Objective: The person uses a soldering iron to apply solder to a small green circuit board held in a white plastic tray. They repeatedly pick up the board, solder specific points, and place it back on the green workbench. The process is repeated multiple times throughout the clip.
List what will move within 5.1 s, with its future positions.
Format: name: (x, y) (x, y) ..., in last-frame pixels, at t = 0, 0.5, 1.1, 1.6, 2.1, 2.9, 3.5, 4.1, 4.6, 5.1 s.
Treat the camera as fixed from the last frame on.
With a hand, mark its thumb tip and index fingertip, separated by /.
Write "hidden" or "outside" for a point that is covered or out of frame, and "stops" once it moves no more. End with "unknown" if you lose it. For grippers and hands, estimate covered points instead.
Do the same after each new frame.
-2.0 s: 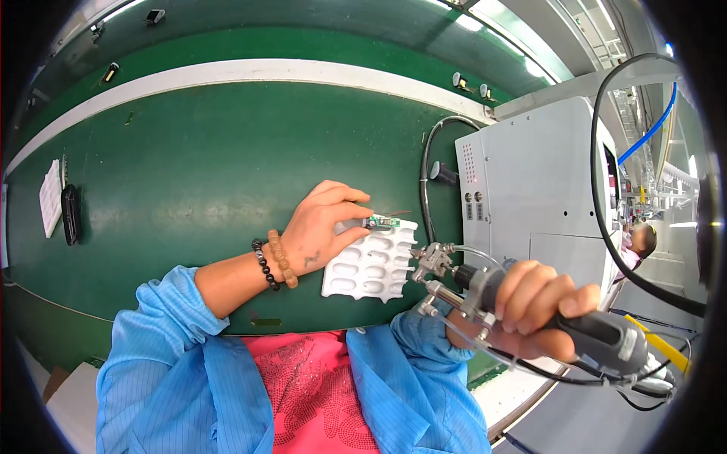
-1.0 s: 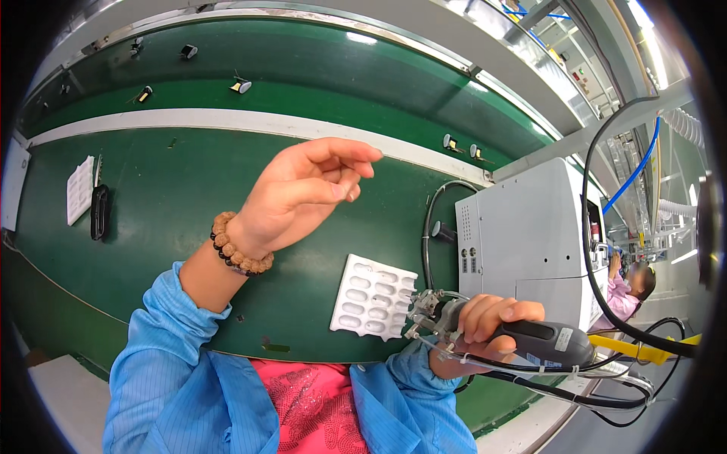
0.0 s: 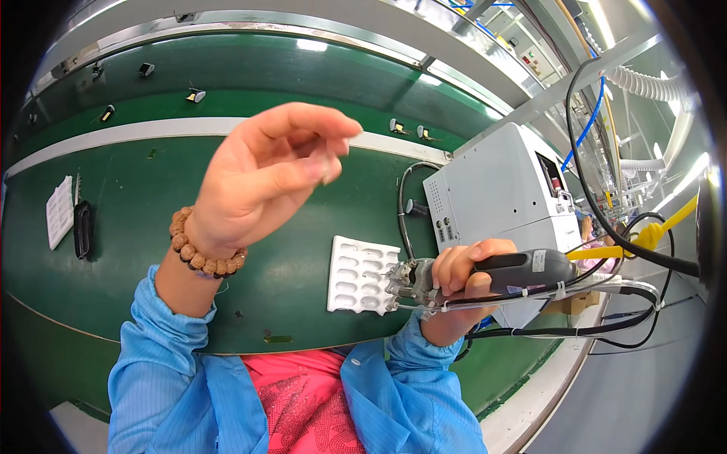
grey handheld power tool with feed tube: (483, 275) (469, 255) (476, 261) (471, 261) (472, 262) (471, 265) (495, 270) (487, 273) (490, 275) (443, 247)
small green circuit board in black housing: (398, 126) (398, 126) (398, 126) (398, 126) (398, 126) (398, 126) (341, 114) (374, 187) (356, 253) (346, 256)
left hand: (308, 171)/(343, 125) (252, 77)/(281, 56) (243, 117)/(255, 88) (261, 108)/(272, 96) (263, 101)/(249, 138) (274, 123)/(283, 84) (332, 117)/(338, 103) (365, 196)/(369, 181) (340, 268)/(348, 251) (338, 275)/(339, 258)
right hand: (474, 278)/(483, 251) (454, 254)/(465, 231) (469, 272)/(473, 244) (472, 273)/(469, 245) (472, 274)/(469, 246) (470, 278)/(467, 247) (499, 302)/(495, 268) (509, 316)/(502, 274) (506, 318)/(500, 270) (482, 296)/(463, 234)

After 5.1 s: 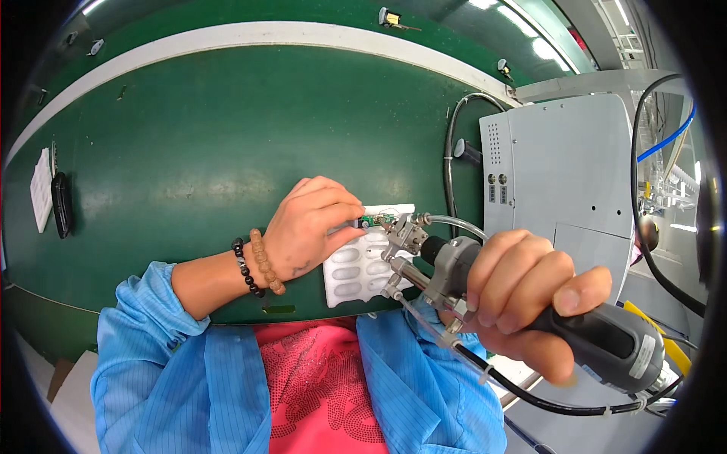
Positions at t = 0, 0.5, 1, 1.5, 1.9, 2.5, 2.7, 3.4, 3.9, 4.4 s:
grey handheld power tool with feed tube: (528, 301) (504, 288) (538, 298) (565, 326) (567, 319) (567, 316) (561, 322) (535, 299) (512, 291) (483, 281)
small green circuit board in black housing: (369, 221) (368, 220) (367, 221) (327, 92) outside stops
small green circuit board in black housing: (390, 18) (390, 18) (390, 18) (390, 18) (390, 18) (407, 35) (418, 189) (378, 223) (363, 223) (351, 219)
left hand: (357, 234)/(360, 214) (354, 235)/(361, 215) (358, 235)/(363, 215) (307, 110)/(300, 95) (314, 18)/outside (347, 59)/(356, 41) (343, 178)/(356, 149) (353, 233)/(356, 211) (351, 236)/(357, 214) (346, 236)/(352, 213)
right hand: (545, 400)/(567, 304) (518, 391)/(538, 285) (572, 390)/(589, 310) (570, 387)/(585, 329) (566, 376)/(578, 322) (565, 384)/(582, 319) (565, 394)/(587, 323) (557, 395)/(579, 302) unknown

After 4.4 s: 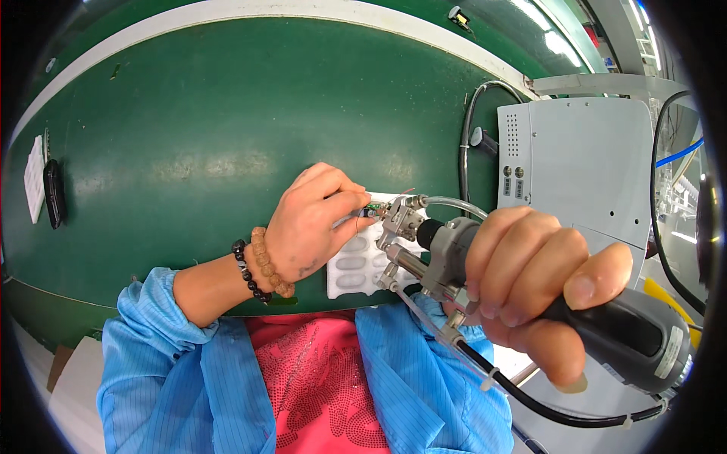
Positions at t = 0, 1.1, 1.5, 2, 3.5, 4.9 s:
grey handheld power tool with feed tube: (540, 289) (588, 349) (601, 333) (599, 324) (561, 287) (595, 303)
small green circuit board in black housing: (375, 210) outside outside stops
small green circuit board in black housing: (459, 16) (459, 16) (437, 6) (467, 70) (390, 209) (365, 118)
left hand: (360, 226)/(367, 202) outside (412, 5)/outside (424, 73)/(429, 54) (371, 223)/(379, 202) (349, 131)/(345, 106)
right hand: (553, 415)/(588, 300) (566, 412)/(587, 352) (579, 405)/(599, 342) (579, 390)/(597, 330) (578, 389)/(604, 282) (603, 330)/(607, 276)

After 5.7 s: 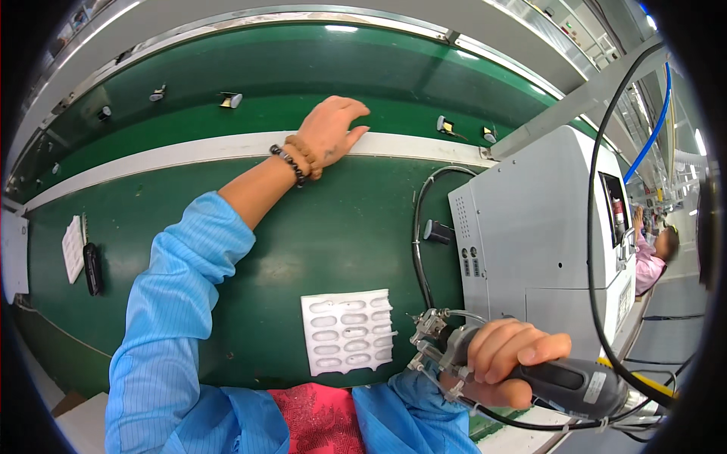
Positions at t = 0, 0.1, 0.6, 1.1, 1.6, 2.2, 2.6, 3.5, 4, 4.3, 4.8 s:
grey handheld power tool with feed tube: (523, 365) (523, 367) (522, 367) (482, 389) (454, 396) (409, 363) (393, 358) (492, 403) (514, 376) (518, 367) (512, 376)
small green circuit board in black housing: (445, 125) (445, 125) (449, 122) (335, 283) (337, 312) (333, 309) (334, 310) (338, 317) (264, 94) stops
small green circuit board in black housing: (488, 134) (488, 134) (488, 134) (488, 134) (488, 134) (488, 134) (488, 134) (488, 134) (488, 134) (461, 146) (383, 182)
left hand: (365, 129)/(366, 113) (395, 131)/(399, 114) (441, 132)/(438, 122) (332, 281)/(338, 265) (338, 315)/(341, 297) (341, 322)/(340, 305) (340, 322)/(341, 305) (338, 318)/(338, 299) (343, 113)/(343, 91) (415, 131)/(431, 125) (379, 191)/(386, 178)
right hand: (512, 415)/(529, 358) (518, 418)/(536, 362) (523, 439)/(541, 375) outside/(512, 393) outside/(484, 397) outside/(435, 371) (405, 453)/(411, 363) outside/(532, 403) (505, 437)/(521, 378) (502, 433)/(518, 377) (505, 426)/(524, 361)

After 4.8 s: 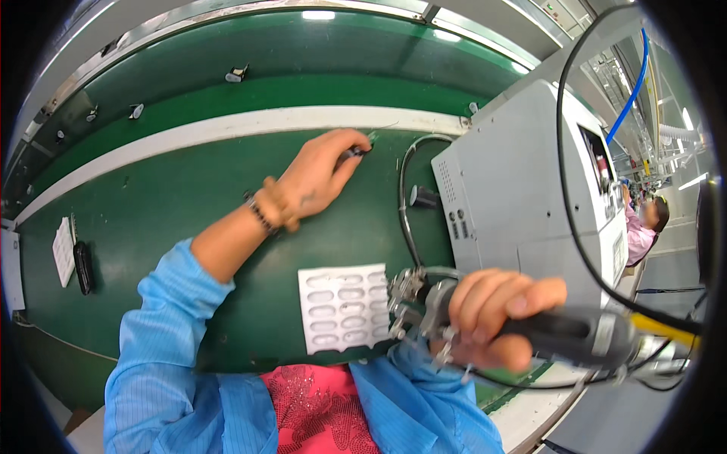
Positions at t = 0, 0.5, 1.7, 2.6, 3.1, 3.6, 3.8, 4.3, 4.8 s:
grey handheld power tool with feed tube: (511, 321) (495, 329) (418, 322) (390, 321) (484, 347) (504, 343) (507, 336) (517, 319) (493, 340)
small green circuit board in black housing: (360, 148) (312, 254) (337, 284) (335, 285) (343, 276) (164, 104) stops
small green circuit board in black housing: (474, 109) (474, 109) (474, 109) (474, 109) (474, 109) (474, 109) (474, 109) (419, 98) (343, 267)
left hand: (357, 159)/(363, 146) (298, 271)/(310, 260) (329, 302)/(338, 289) (331, 304)/(336, 292) (322, 285)/(330, 273) (315, 86)/(319, 66) (400, 106)/(405, 89) (407, 108)/(408, 99) (324, 276)/(331, 263)
right hand: (512, 376)/(521, 305) (538, 376)/(537, 289) (448, 429)/(446, 330) (422, 421)/(421, 327) (504, 414)/(515, 336) (506, 410)/(517, 342) (510, 400)/(523, 342) (532, 396)/(537, 329) (529, 424)/(539, 340)

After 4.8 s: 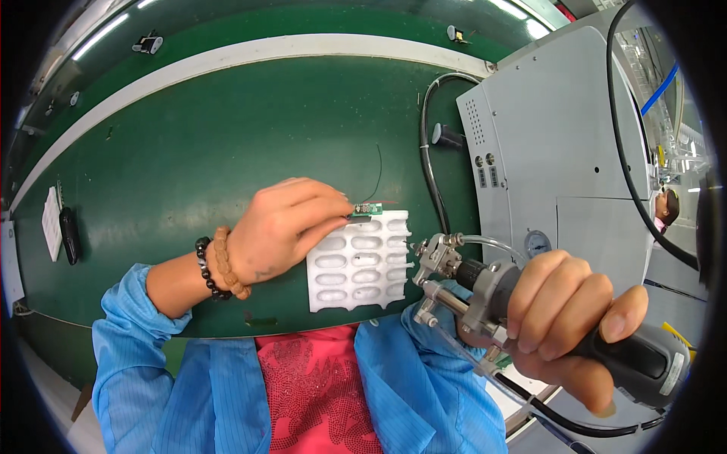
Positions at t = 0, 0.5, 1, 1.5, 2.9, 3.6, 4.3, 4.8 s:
grey handheld power tool with feed tube: (557, 320) (526, 292) (451, 289) (446, 272) (566, 289) (560, 320) (496, 294) (464, 283)
small green circuit board in black housing: (361, 211) (365, 232) (361, 234) (358, 232) (204, 3) (204, 3) hidden hidden
small green circuit board in black housing: (456, 34) (456, 34) (456, 34) (456, 34) (408, 16) (366, 195) (366, 229) (364, 230)
left hand: (337, 223)/(347, 207) (351, 245)/(356, 221) (354, 246)/(359, 220) (353, 247)/(358, 220) (398, 27)/(402, 14) (343, 205)/(348, 183) (354, 243)/(358, 221) (353, 244)/(355, 221)
right hand: (581, 427)/(613, 327) (559, 430)/(598, 311) (465, 386)/(507, 318) (459, 426)/(489, 284) (572, 398)/(585, 316) (568, 419)/(599, 324) (523, 435)/(549, 308) (489, 434)/(506, 294)

